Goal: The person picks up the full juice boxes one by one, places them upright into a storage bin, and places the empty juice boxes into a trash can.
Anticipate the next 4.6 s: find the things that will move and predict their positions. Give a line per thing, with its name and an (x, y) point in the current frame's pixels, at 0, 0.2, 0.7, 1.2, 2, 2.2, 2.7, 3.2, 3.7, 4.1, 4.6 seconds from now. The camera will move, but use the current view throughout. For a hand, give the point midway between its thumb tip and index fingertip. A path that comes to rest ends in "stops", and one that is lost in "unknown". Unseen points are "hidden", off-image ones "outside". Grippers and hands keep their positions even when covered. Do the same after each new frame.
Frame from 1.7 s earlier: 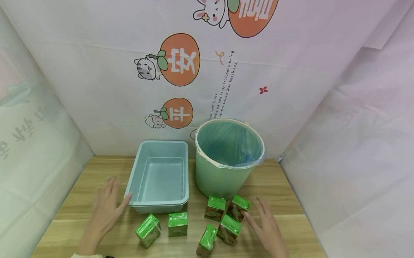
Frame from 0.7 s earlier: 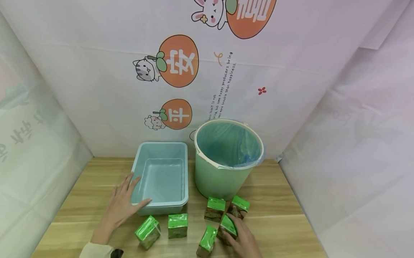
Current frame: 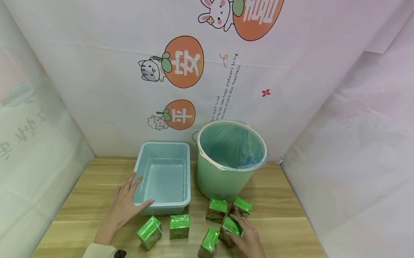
green-topped juice box: (231, 231) (231, 231) (233, 216) (207, 186) (161, 178) (156, 182) (152, 190) (151, 194) stops
right hand: (231, 225) (232, 223) (235, 207) (208, 180) (160, 171) (154, 175) (151, 184) (152, 191) (153, 189) (160, 185) (177, 188)

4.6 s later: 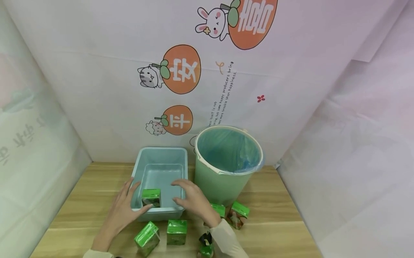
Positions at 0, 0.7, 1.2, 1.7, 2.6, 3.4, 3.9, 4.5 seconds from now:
green-topped juice box: (238, 215) (238, 215) (237, 215) (238, 215) (238, 215) (239, 214) (237, 208) (209, 197)
right hand: (175, 191) (210, 200) (236, 207) (243, 210) (243, 210) (244, 211) (242, 204) (215, 194)

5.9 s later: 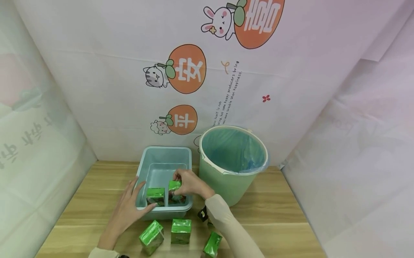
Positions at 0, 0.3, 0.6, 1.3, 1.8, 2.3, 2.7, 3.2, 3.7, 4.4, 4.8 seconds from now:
right hand: (177, 187) (176, 190) (176, 192) (175, 193) (173, 192) (176, 189) (184, 190) (202, 195) (216, 206) (222, 211) (222, 211)

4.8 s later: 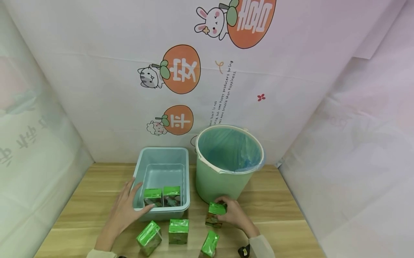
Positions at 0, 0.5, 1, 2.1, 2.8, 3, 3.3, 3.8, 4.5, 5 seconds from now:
green-topped juice box: (215, 214) (216, 214) (215, 213) (200, 195) (185, 181) (177, 178) (168, 174) (159, 169) (154, 178) (151, 183)
right hand: (219, 210) (219, 210) (219, 210) (205, 191) (188, 176) (180, 172) (171, 168) (161, 164) (156, 173) (153, 181)

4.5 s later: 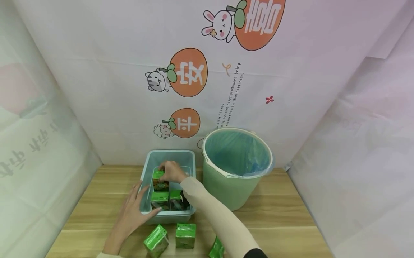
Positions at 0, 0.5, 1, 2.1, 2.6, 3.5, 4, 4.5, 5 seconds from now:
right hand: (162, 176) (160, 184) (160, 185) (167, 180) (182, 190) (198, 220) (211, 240) (218, 246) (218, 249)

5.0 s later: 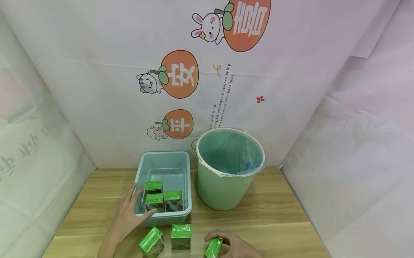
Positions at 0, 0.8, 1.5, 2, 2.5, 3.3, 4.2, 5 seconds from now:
green-topped juice box: (213, 248) (214, 248) (214, 246) (214, 239) (207, 218) (185, 182) (171, 175) (173, 182)
right hand: (213, 248) (216, 251) (215, 249) (217, 237) (212, 213) (188, 176) (173, 169) (175, 178)

